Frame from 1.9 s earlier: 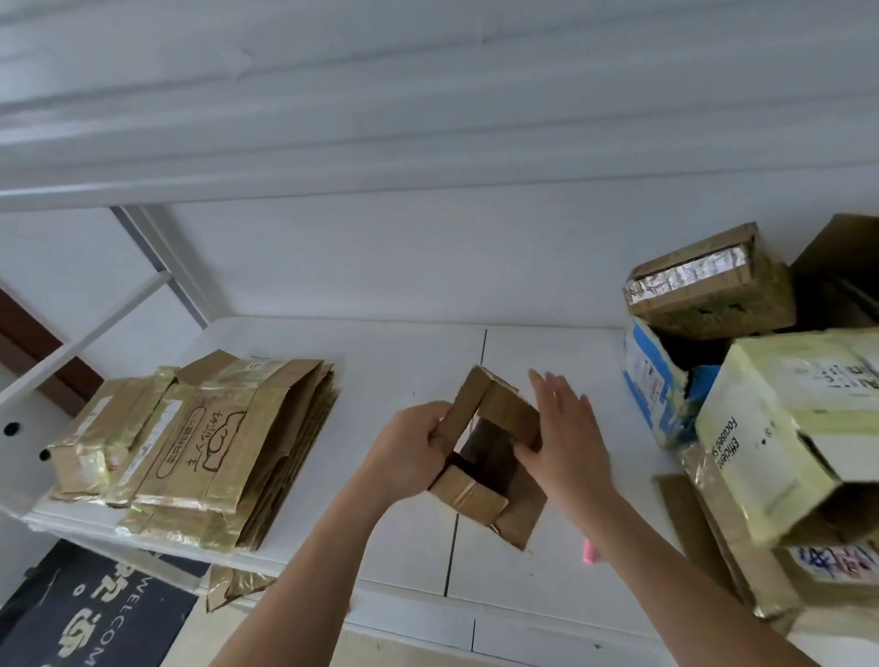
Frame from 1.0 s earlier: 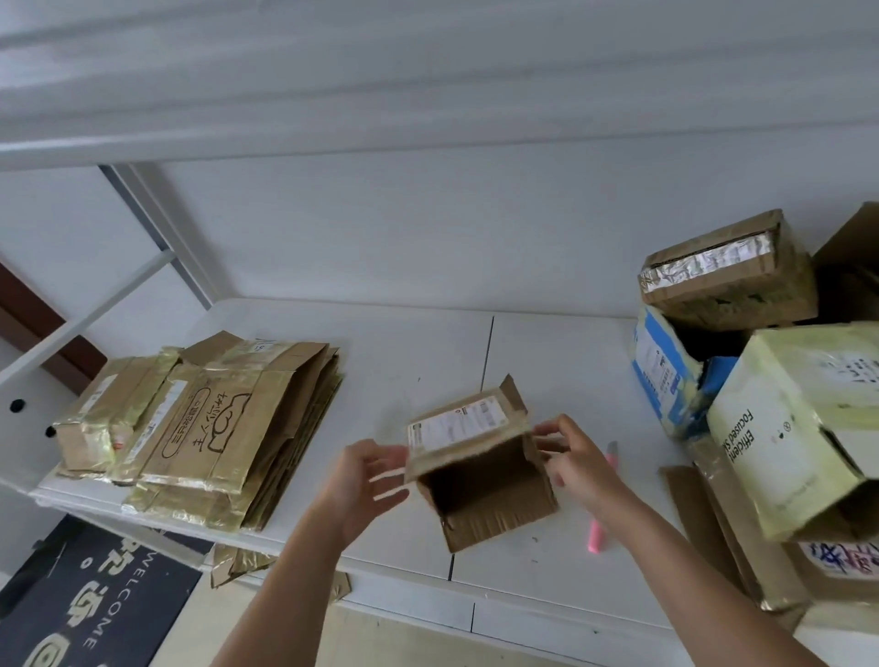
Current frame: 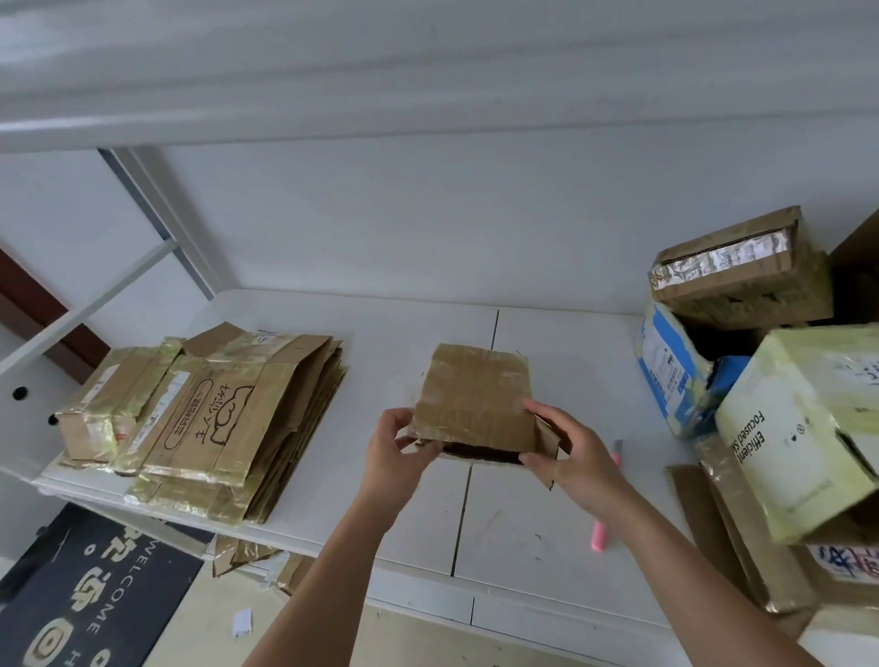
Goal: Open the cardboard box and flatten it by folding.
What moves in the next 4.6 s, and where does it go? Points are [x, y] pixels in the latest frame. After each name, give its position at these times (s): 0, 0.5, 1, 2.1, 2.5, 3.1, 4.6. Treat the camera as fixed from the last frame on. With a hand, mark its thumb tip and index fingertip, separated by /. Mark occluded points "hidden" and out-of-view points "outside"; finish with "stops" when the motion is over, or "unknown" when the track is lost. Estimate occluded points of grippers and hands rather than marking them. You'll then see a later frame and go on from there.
small brown cardboard box: [478, 406] [472, 417] [456, 465] [368, 364] [269, 367] [84, 373] [134, 401]
left hand: [438, 441]/[421, 414] [453, 431]/[417, 421] [373, 469]/[376, 450] [316, 382]/[310, 378] [200, 412]/[185, 419] [21, 408]/outside [123, 423]/[133, 408]
right hand: [517, 457]/[518, 403] [521, 405]/[520, 426] [478, 483]/[479, 462] [437, 388]/[468, 342] [307, 386]/[321, 331] [125, 372]/[142, 336] [163, 409]/[170, 385]

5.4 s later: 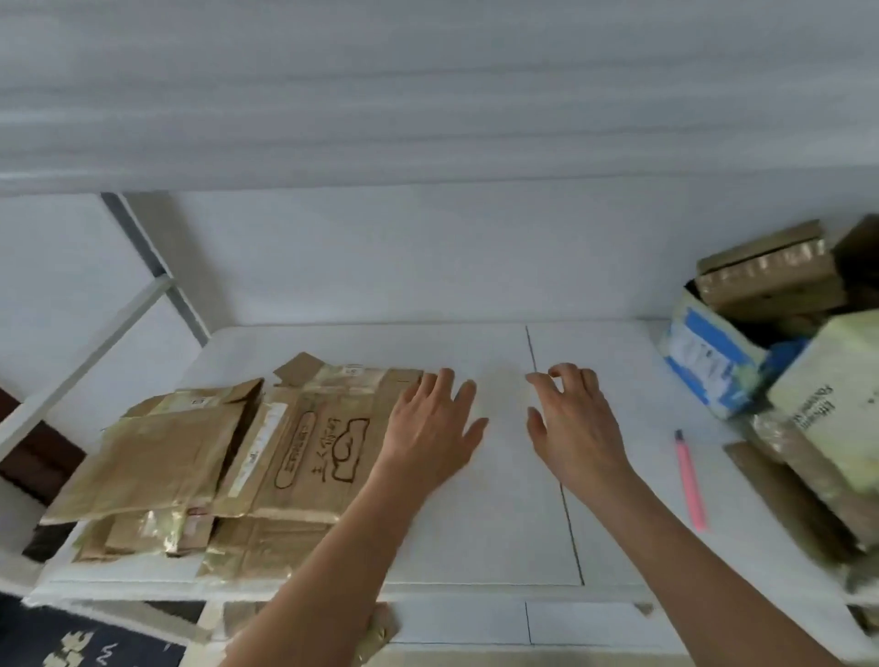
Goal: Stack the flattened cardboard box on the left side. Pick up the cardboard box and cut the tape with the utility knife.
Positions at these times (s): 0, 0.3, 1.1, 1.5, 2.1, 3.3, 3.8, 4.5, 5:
pale yellow skincare box: [835, 392] [835, 392] [705, 409] [562, 410] [558, 461] [548, 468] [545, 464] [559, 446] [562, 447]
pink utility knife: [689, 481] [689, 481] [689, 481] [689, 491] [689, 505] [641, 432] [837, 511] [820, 448] [835, 470]
left hand: [485, 420]/[469, 384] [670, 423]/[645, 391] [810, 361]/[796, 353] [644, 372]/[613, 349] [690, 475]/[674, 458] [612, 454]/[576, 426] [606, 448]/[573, 426] [658, 431]/[597, 409] [667, 433]/[630, 394]
right hand: [539, 421]/[537, 390] [758, 434]/[759, 405] outside [704, 475]/[678, 432] [696, 495]/[697, 493] [611, 424]/[618, 425] [754, 504]/[773, 522] [768, 418]/[756, 416] [760, 428]/[763, 442]

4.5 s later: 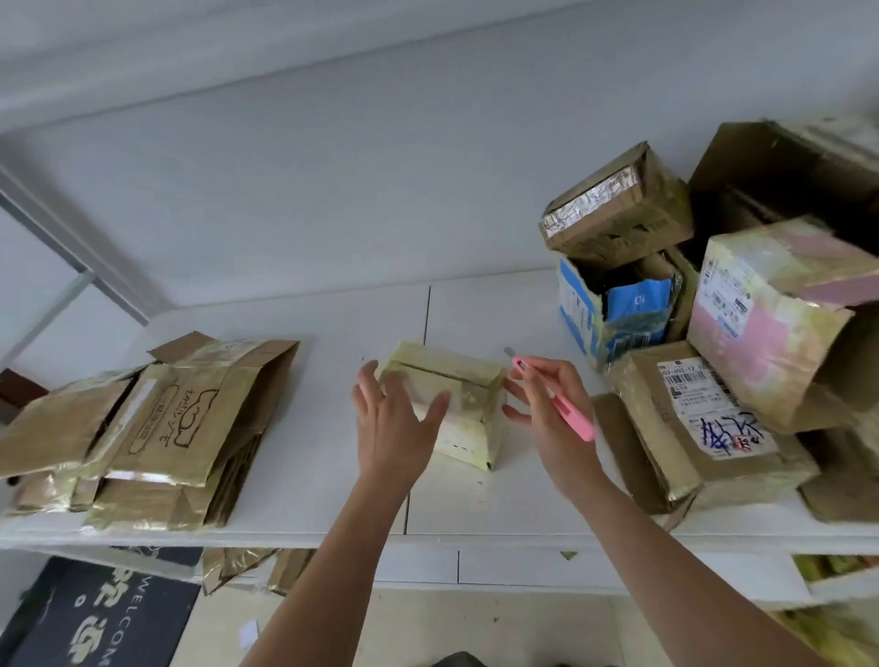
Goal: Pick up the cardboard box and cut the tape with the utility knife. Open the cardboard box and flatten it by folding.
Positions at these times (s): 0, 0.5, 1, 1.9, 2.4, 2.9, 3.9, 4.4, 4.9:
pale yellow skincare box: [448, 403] [453, 401] [452, 403] [479, 430] [481, 435] [481, 435] [456, 423] stops
pink utility knife: [555, 399] [569, 421] [540, 447] [577, 430] [594, 395] [583, 384] [574, 457] [532, 481] [532, 481]
left hand: [444, 389]/[399, 370] [450, 390]/[432, 353] [449, 390]/[432, 355] [483, 441]/[485, 364] [510, 434]/[503, 384] [510, 434]/[505, 389] [450, 377]/[454, 360] [441, 391]/[441, 403] [442, 395]/[436, 407]
right hand: [527, 370]/[523, 368] [528, 381]/[534, 394] [503, 404]/[512, 422] [545, 387]/[548, 386] [545, 375]/[541, 382] [537, 371]/[543, 379] [590, 488]/[578, 451] [433, 391]/[470, 373] [448, 386]/[469, 366]

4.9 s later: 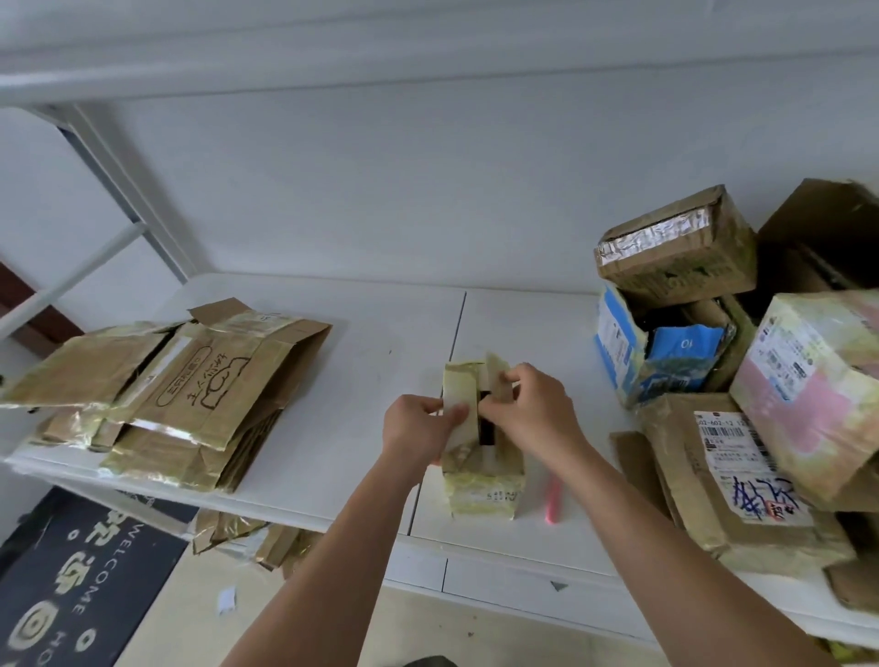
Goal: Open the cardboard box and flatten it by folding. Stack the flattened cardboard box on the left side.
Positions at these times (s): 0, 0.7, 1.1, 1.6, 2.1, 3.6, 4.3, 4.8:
pale yellow skincare box: [481, 440] [527, 446] [544, 442] [475, 421] [423, 456] outside [34, 369] [22, 367]
left hand: [471, 405]/[463, 416] [478, 404]/[478, 428] [488, 394]/[481, 421] [432, 418]/[410, 387] [369, 469]/[364, 460] [10, 369]/outside [68, 404]/[56, 377] [65, 407]/[92, 381]
right hand: [480, 396]/[502, 380] [576, 416]/[565, 398] [558, 390]/[558, 351] [529, 396]/[522, 374] [472, 469]/[452, 447] [88, 356]/[118, 317] [110, 404]/[121, 382] [111, 399]/[114, 377]

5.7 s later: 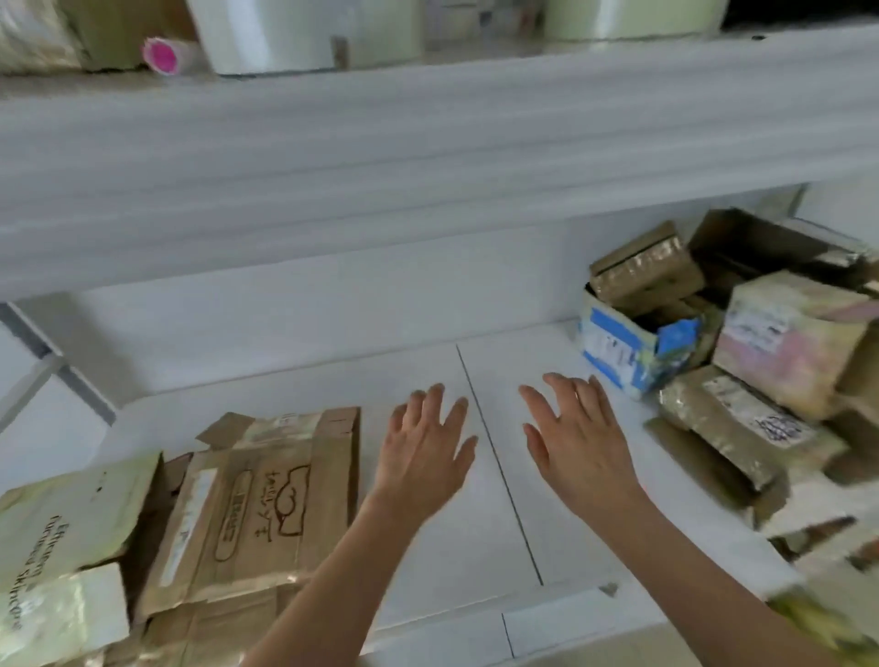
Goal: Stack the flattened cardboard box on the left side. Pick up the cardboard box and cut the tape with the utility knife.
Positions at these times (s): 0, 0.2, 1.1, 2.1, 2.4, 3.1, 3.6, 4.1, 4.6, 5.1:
pink cardboard box: [797, 341] [797, 341] [809, 336] [557, 463] [552, 454] [604, 474] [603, 481] [601, 483] [604, 480] [606, 465]
pink utility knife: [631, 468] [631, 468] [631, 468] [637, 502] [648, 435] [676, 446] [615, 401] [608, 431] [697, 461] [776, 424]
left hand: [470, 438]/[457, 401] [574, 452]/[561, 417] [679, 417]/[666, 388] [530, 510]/[560, 467] [546, 476]/[548, 457] [580, 453]/[536, 422] [578, 455]/[535, 454] [555, 453]/[536, 453] [558, 448]/[532, 453] [564, 445]/[548, 405]
right hand: [535, 429]/[533, 390] [662, 429]/[668, 389] [847, 361]/[833, 338] [635, 496]/[613, 464] [636, 419]/[634, 421] [644, 424]/[634, 424] [578, 404]/[580, 414] [571, 432]/[574, 434] [645, 467]/[664, 473] [721, 425]/[727, 428]

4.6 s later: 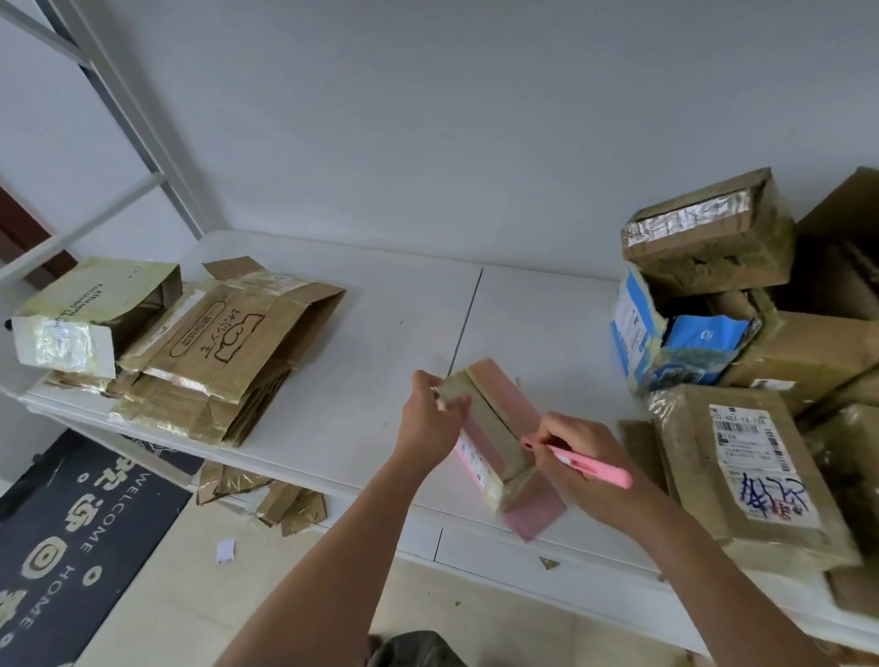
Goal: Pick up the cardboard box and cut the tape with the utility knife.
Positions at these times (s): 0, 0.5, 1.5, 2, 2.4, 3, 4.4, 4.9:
pink cardboard box: [497, 440] [510, 428] [520, 426] [523, 428] [521, 433] [524, 429] [519, 425] [517, 428]
pink utility knife: [580, 462] [711, 471] [630, 486] [628, 534] [601, 480] [672, 464] [645, 433] [723, 466]
left hand: [465, 390]/[443, 385] [474, 389]/[482, 345] [540, 434]/[510, 376] [540, 433]/[509, 372] [508, 411]/[518, 370] [517, 459]/[548, 396] [521, 446]/[546, 390] [529, 436]/[538, 378]
right hand: [528, 444]/[544, 458] [647, 442]/[655, 449] [603, 441]/[604, 461] [588, 483]/[591, 504] [588, 437]/[585, 438] [629, 423]/[626, 422] [600, 415]/[599, 423] [685, 425]/[683, 418]

